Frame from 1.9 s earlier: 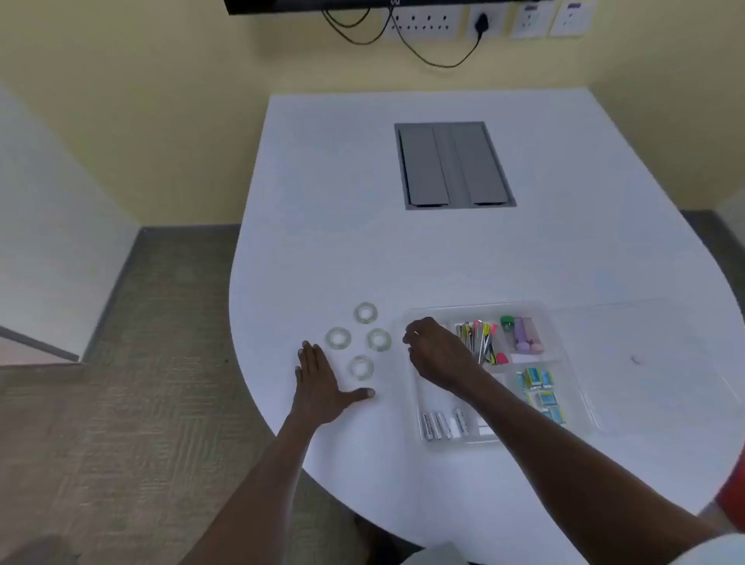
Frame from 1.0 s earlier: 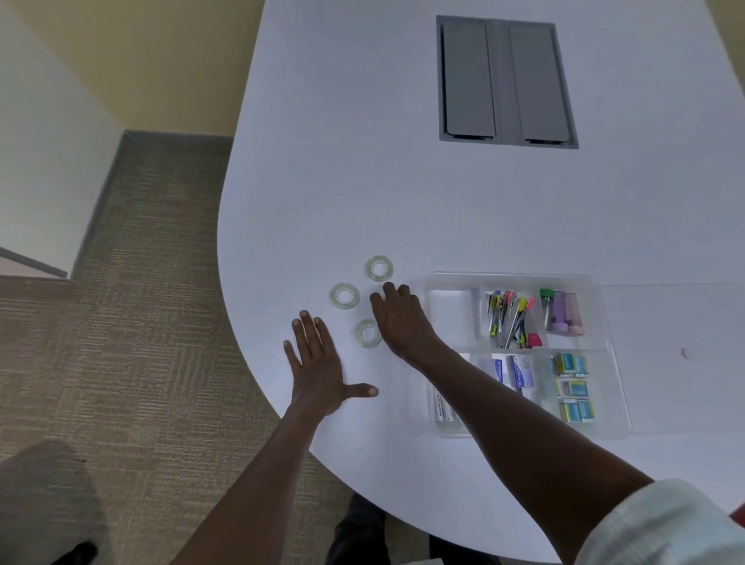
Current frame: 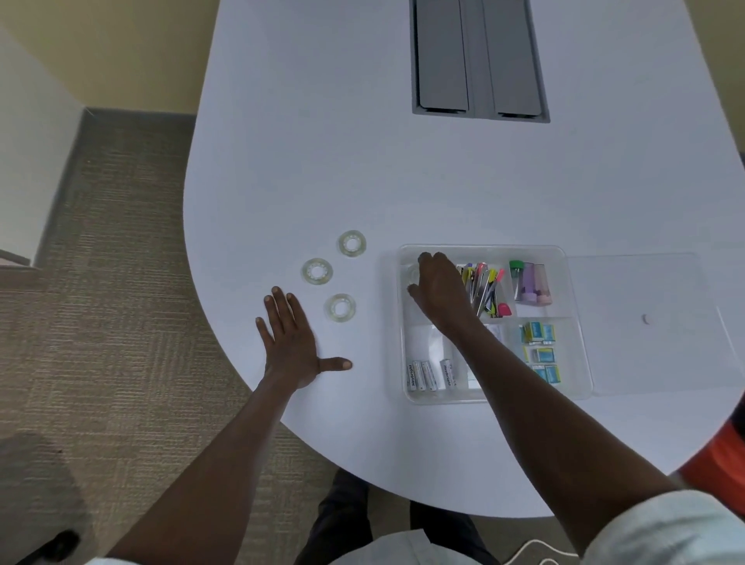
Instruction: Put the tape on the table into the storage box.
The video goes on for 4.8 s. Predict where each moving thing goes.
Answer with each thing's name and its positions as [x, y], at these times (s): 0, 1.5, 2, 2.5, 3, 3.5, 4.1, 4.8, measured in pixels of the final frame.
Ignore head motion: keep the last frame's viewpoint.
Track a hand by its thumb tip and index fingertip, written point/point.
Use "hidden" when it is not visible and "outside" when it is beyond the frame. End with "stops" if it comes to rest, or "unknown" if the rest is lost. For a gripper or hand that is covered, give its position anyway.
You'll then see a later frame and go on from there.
clear tape roll: [341, 308] [340, 302] [363, 271] [423, 296] [417, 301] [416, 303] stops
clear tape roll: [317, 271] [317, 271] [317, 271] [317, 271] [317, 271] [317, 271] [313, 269] [392, 255]
right hand: [418, 286]/[423, 266] [332, 321]/[346, 296] [355, 282]/[371, 253] [420, 305]/[436, 270] [422, 300]/[435, 271] [390, 270]/[392, 275] [323, 282]/[309, 265] [386, 269]/[398, 238]

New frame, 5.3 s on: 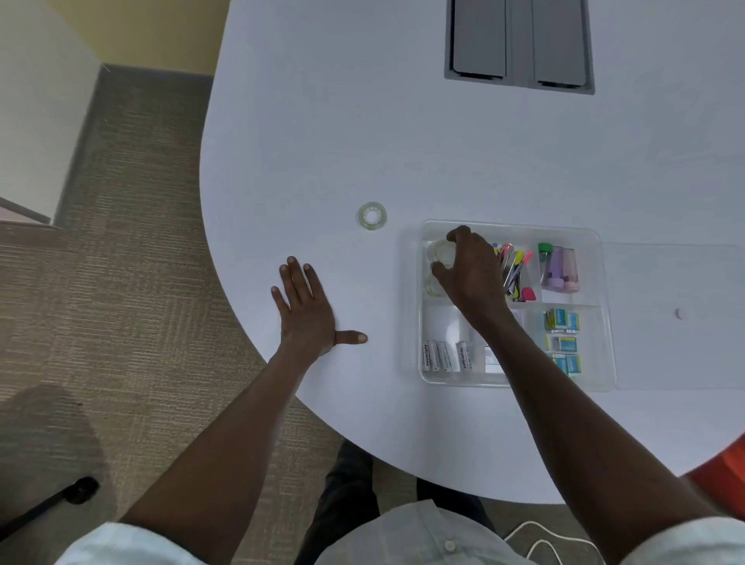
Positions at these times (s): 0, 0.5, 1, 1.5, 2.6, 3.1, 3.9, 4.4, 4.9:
clear tape roll: [371, 215] [371, 215] [371, 215] [371, 215] [382, 217] [454, 277] [440, 279] stops
right hand: [437, 265]/[452, 241] [440, 259]/[453, 237] [434, 259]/[455, 234] [441, 250]/[452, 228] [384, 225]/[376, 198] [436, 288]/[466, 256] [436, 286]/[464, 241] [429, 289]/[468, 237] [439, 279]/[470, 237]

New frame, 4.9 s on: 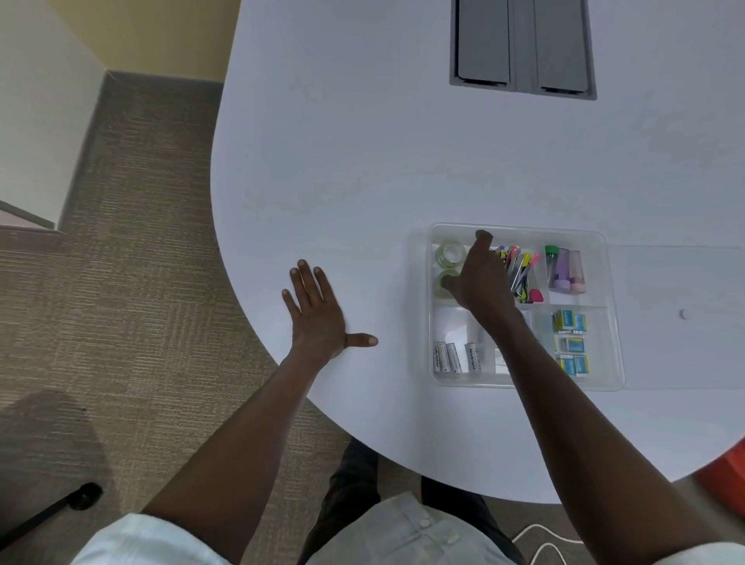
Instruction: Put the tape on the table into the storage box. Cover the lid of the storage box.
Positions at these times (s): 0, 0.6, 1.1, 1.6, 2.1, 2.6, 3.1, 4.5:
clear plastic lid: [684, 316] [684, 316] [684, 316] [684, 316] [694, 316] [725, 279] [717, 116] [516, 296]
left hand: [384, 336]/[310, 270] [354, 282]/[315, 260] [483, 294]/[442, 259] [582, 309]/[550, 265] [619, 315]/[586, 268] [605, 303]/[578, 264] [643, 224]/[613, 211] [438, 330]/[435, 301]
right hand: [449, 281]/[479, 239] [518, 291]/[537, 261] [628, 293]/[630, 282] [625, 353]/[634, 348] [643, 345]/[637, 346] outside/[735, 299] outside [638, 324]/[637, 320]

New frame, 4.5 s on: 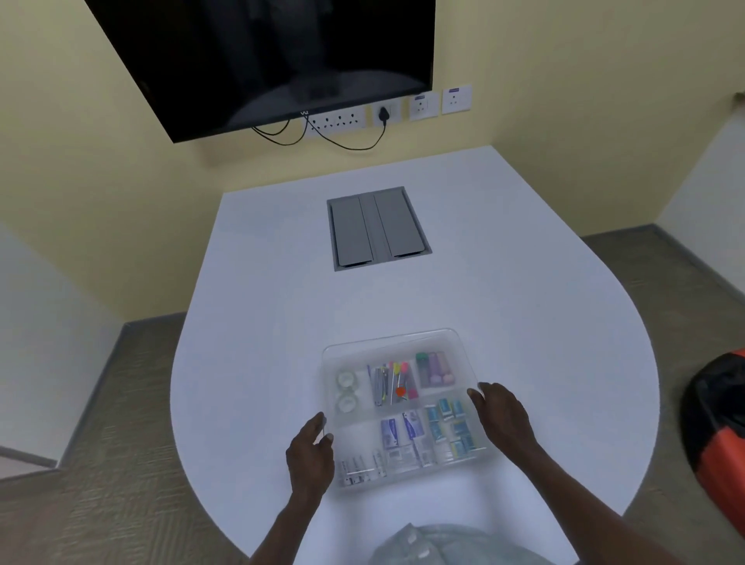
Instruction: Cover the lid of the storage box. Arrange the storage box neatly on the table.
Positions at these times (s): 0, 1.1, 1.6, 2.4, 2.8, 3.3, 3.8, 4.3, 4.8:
left hand: [326, 441]/[322, 419] [354, 483]/[327, 470] [360, 488]/[333, 476] [409, 468]/[337, 429] [409, 476]/[330, 422] [410, 477]/[336, 413] [384, 455]/[324, 387] [384, 452]/[330, 379] [381, 432]/[339, 356]
right hand: [474, 391]/[482, 389] [465, 450]/[485, 435] [466, 458]/[487, 434] [436, 468]/[475, 402] [444, 457]/[460, 393] [434, 469]/[458, 386] [425, 424]/[447, 358] [420, 407]/[439, 351] [428, 397]/[427, 336]

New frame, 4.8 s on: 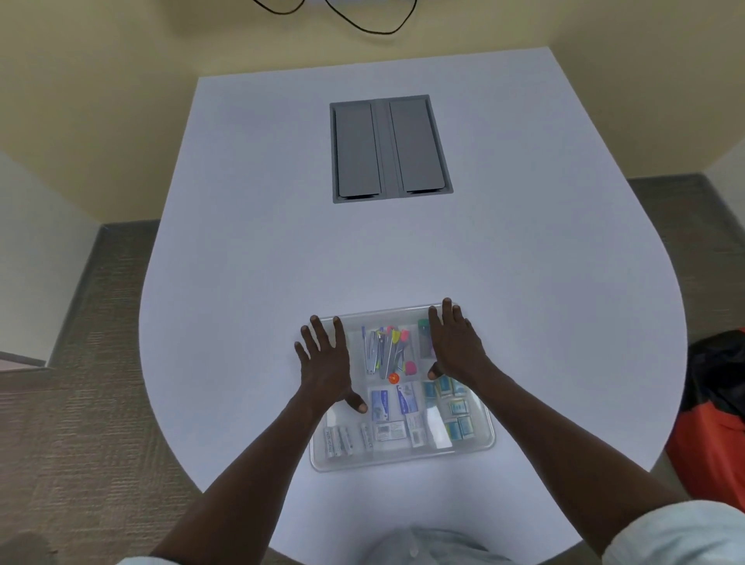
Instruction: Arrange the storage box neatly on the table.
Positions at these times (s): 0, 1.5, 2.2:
left hand: [371, 411]/[331, 319] [371, 411]/[347, 318] [390, 438]/[317, 375]
right hand: [428, 375]/[437, 305] [428, 374]/[456, 313] [423, 419]/[458, 347]

